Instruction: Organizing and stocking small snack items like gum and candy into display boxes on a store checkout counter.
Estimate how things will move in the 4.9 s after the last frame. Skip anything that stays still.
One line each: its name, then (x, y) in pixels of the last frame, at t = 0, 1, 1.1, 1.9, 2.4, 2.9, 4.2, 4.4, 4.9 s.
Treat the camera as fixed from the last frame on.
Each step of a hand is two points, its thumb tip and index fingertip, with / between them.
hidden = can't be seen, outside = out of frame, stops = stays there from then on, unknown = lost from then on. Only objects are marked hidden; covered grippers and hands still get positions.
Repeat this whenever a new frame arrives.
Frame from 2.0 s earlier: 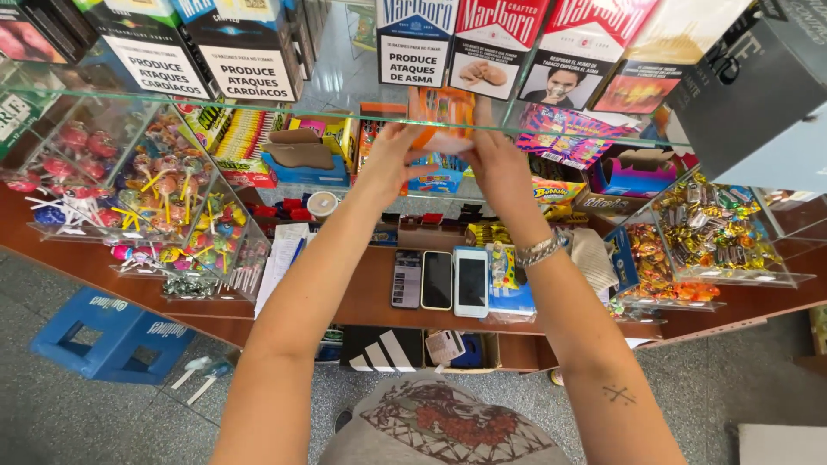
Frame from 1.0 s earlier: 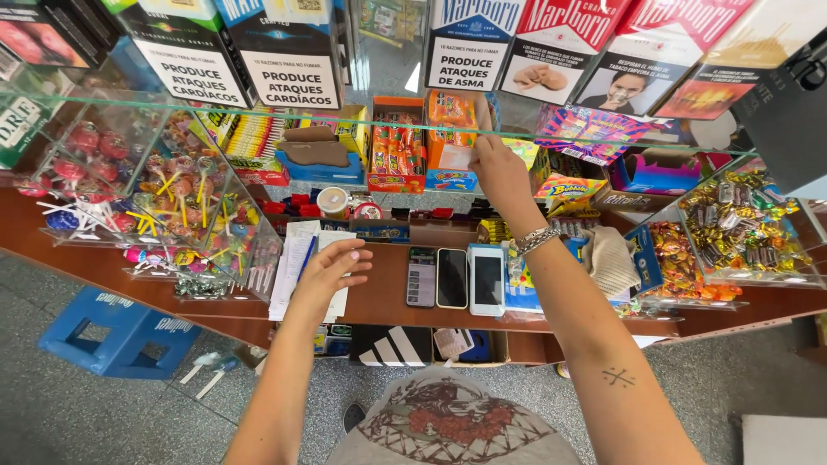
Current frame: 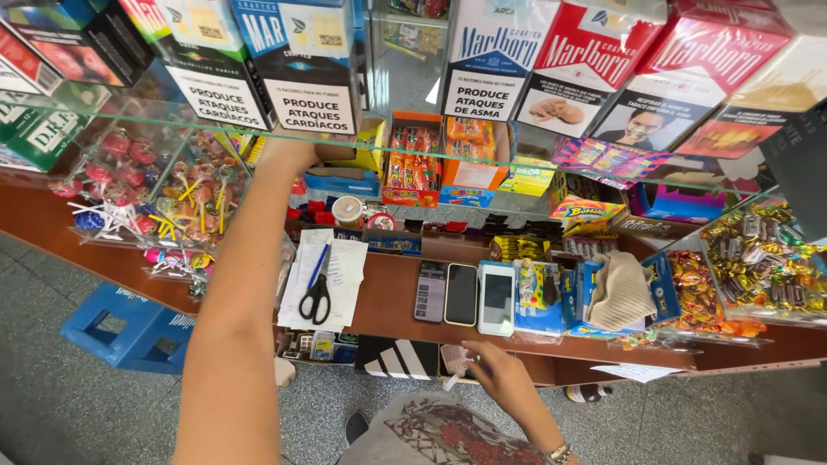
yellow candy display box: (355, 143) (382, 164) (384, 190) (368, 309) (357, 303) (362, 309) (387, 305) (402, 306) (369, 299)
pink candy packets: hidden hidden hidden (374, 329) (374, 329) (377, 318) (325, 240) (303, 261) (277, 274)
yellow candy packets: hidden hidden hidden hidden hidden hidden (345, 236) (299, 245) (299, 275)
left hand: (315, 159)/(309, 159) (332, 135)/(337, 131) (351, 159)/(355, 149) (340, 326)/(347, 328) (359, 332)/(381, 290) (366, 325)/(383, 291) (349, 247)/(340, 231) (318, 265)/(299, 250) (343, 307)/(330, 318)
right hand: (467, 366)/(463, 343) (446, 242)/(395, 249) (457, 234)/(399, 239) (398, 297)/(399, 295) (380, 288)/(393, 293) (397, 292)/(397, 295) (434, 317)/(430, 310) (456, 325)/(450, 318) (427, 319)/(429, 308)

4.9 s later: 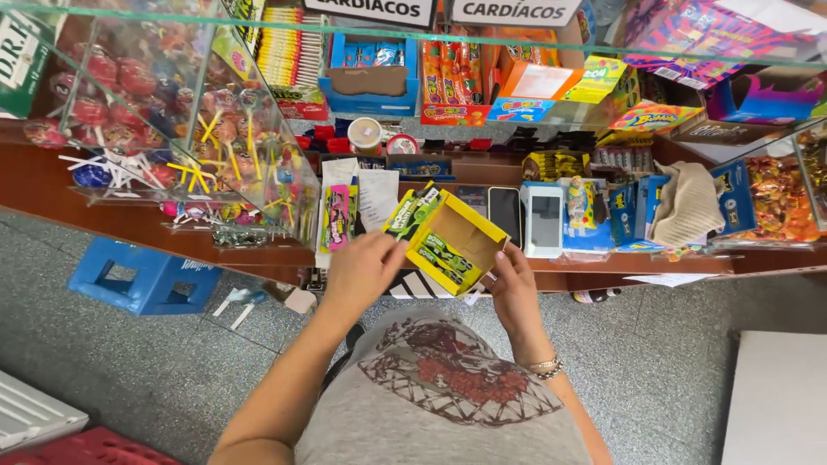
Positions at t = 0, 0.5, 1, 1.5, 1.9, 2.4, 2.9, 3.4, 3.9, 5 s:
yellow candy display box: (451, 240) (440, 261) (438, 264) (432, 265) (456, 217) (437, 226) stops
green and yellow candy stick: hidden hidden hidden hidden hidden hidden hidden hidden (439, 252) (459, 245)
left hand: (408, 248)/(394, 261) (437, 312)/(451, 275) (436, 318)/(454, 280) (442, 306)/(448, 281) (358, 196)/(351, 205) (361, 223)/(351, 210) (374, 210)/(366, 174) (375, 216)/(369, 199) (443, 269)/(447, 229) (429, 241)/(428, 225)
right hand: (498, 252)/(494, 240) (485, 252)/(476, 248) (481, 253)/(474, 250) (477, 255)/(474, 249) (470, 248)/(470, 247) (442, 268)/(428, 285) (434, 295)/(423, 296) (432, 294)/(421, 296) (439, 263)/(441, 232) (510, 243)/(499, 249)

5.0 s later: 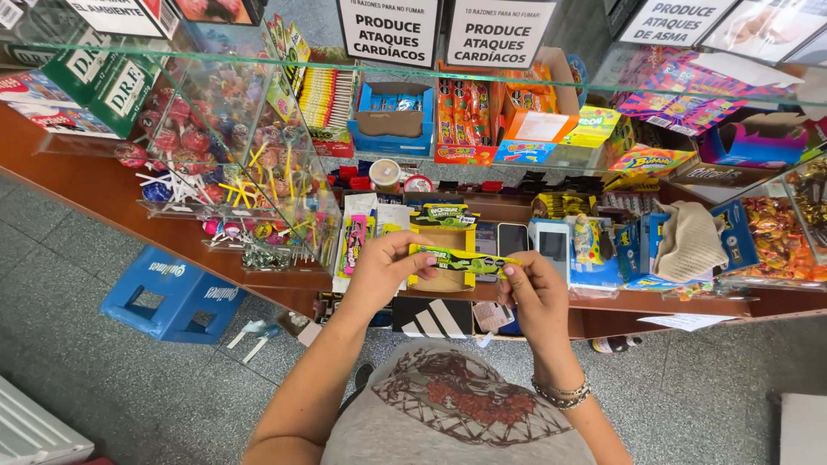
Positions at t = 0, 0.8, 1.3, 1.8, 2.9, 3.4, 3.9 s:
green and yellow candy stick: (461, 261) (462, 260) (454, 262) (423, 256) (430, 247) stops
green and yellow candy stick: hidden hidden hidden hidden (428, 258) (442, 260) (476, 251)
left hand: (436, 259)/(435, 245) (420, 248)/(423, 247) (421, 247)/(404, 248) (418, 274)/(409, 259) (416, 271)/(417, 259) (410, 245)/(417, 241) (438, 236)/(435, 261)
right hand: (510, 263)/(499, 269) (509, 265)/(497, 273) (459, 278)/(460, 271) (428, 264)/(432, 264) (438, 263)/(441, 247) (485, 258)/(472, 284) (512, 252)/(501, 263)

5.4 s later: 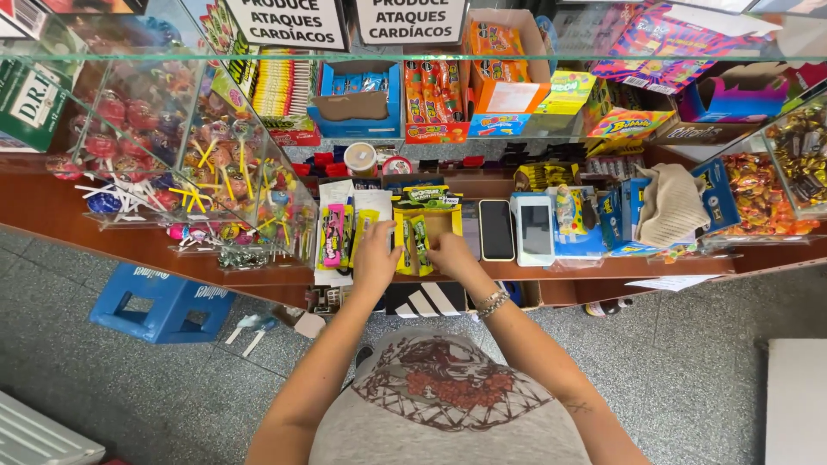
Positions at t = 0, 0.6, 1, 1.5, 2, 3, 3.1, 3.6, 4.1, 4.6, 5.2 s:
green and yellow candy stick: hidden hidden (350, 216) (410, 256) (410, 257) (424, 241) (424, 240) (420, 232) (421, 232) (417, 235) (416, 238)
left hand: (400, 245)/(393, 222) (389, 246)/(384, 231) (361, 235)/(355, 232) (394, 254)/(403, 245) (385, 232)/(388, 233) (410, 264)/(403, 241) (410, 264)/(404, 240) (411, 263)/(406, 250) (403, 257)/(408, 245) (402, 257)/(409, 244) (377, 251)/(364, 239)
right hand: (428, 252)/(432, 251) (420, 245)/(425, 243) (406, 261)/(406, 259) (424, 237)/(425, 232) (432, 277)/(428, 262) (432, 247)/(437, 239) (430, 248)/(434, 241) (422, 249)/(413, 238) (431, 250)/(423, 244) (421, 247)/(418, 245) (428, 251)/(423, 247)

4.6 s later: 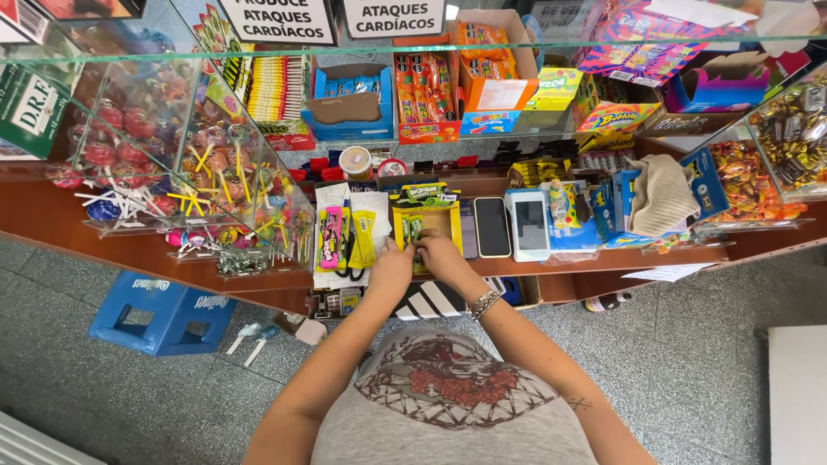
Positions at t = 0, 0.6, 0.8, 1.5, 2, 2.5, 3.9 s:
green and yellow candy stick: (363, 238) (365, 226) (367, 223) (415, 249) (422, 243) (415, 240) (406, 240)
left hand: (402, 259)/(408, 246) (377, 253)/(363, 242) (361, 244)/(356, 237) (383, 256)/(388, 241) (397, 242)/(390, 228) (400, 262)/(400, 242) (359, 238)/(358, 237)
right hand: (420, 248)/(417, 246) (428, 251)/(422, 247) (428, 253)/(422, 250) (435, 237)/(435, 245) (434, 250)/(429, 247) (420, 242)/(426, 233) (414, 256)/(409, 249)

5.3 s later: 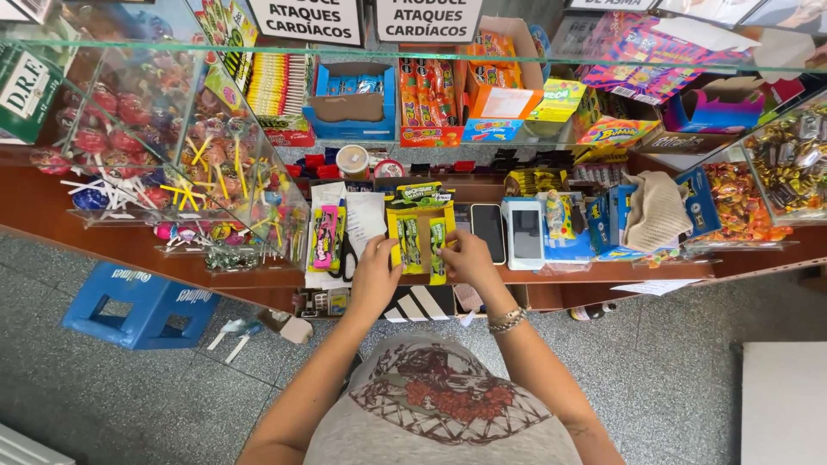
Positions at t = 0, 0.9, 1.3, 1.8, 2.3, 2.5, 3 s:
pink candy packets: (326, 236) (324, 222) (321, 214) (371, 246) stops
green and yellow candy stick: (437, 249) (407, 235) (411, 243) stops
yellow candy packets: (339, 236) (339, 236) (339, 236) (339, 236) (323, 226) stops
left hand: (401, 264)/(396, 241) (330, 241)/(327, 226) (319, 229)/(311, 214) (362, 244)/(350, 232) (335, 240)/(323, 237) (330, 235)/(322, 233) (326, 237)/(320, 236)
right hand: (439, 253)/(443, 244) (402, 245)/(411, 247) (418, 255)/(422, 260) (431, 264)/(433, 269) (424, 271)/(424, 274) (418, 273)/(419, 276) (414, 275)/(414, 278)

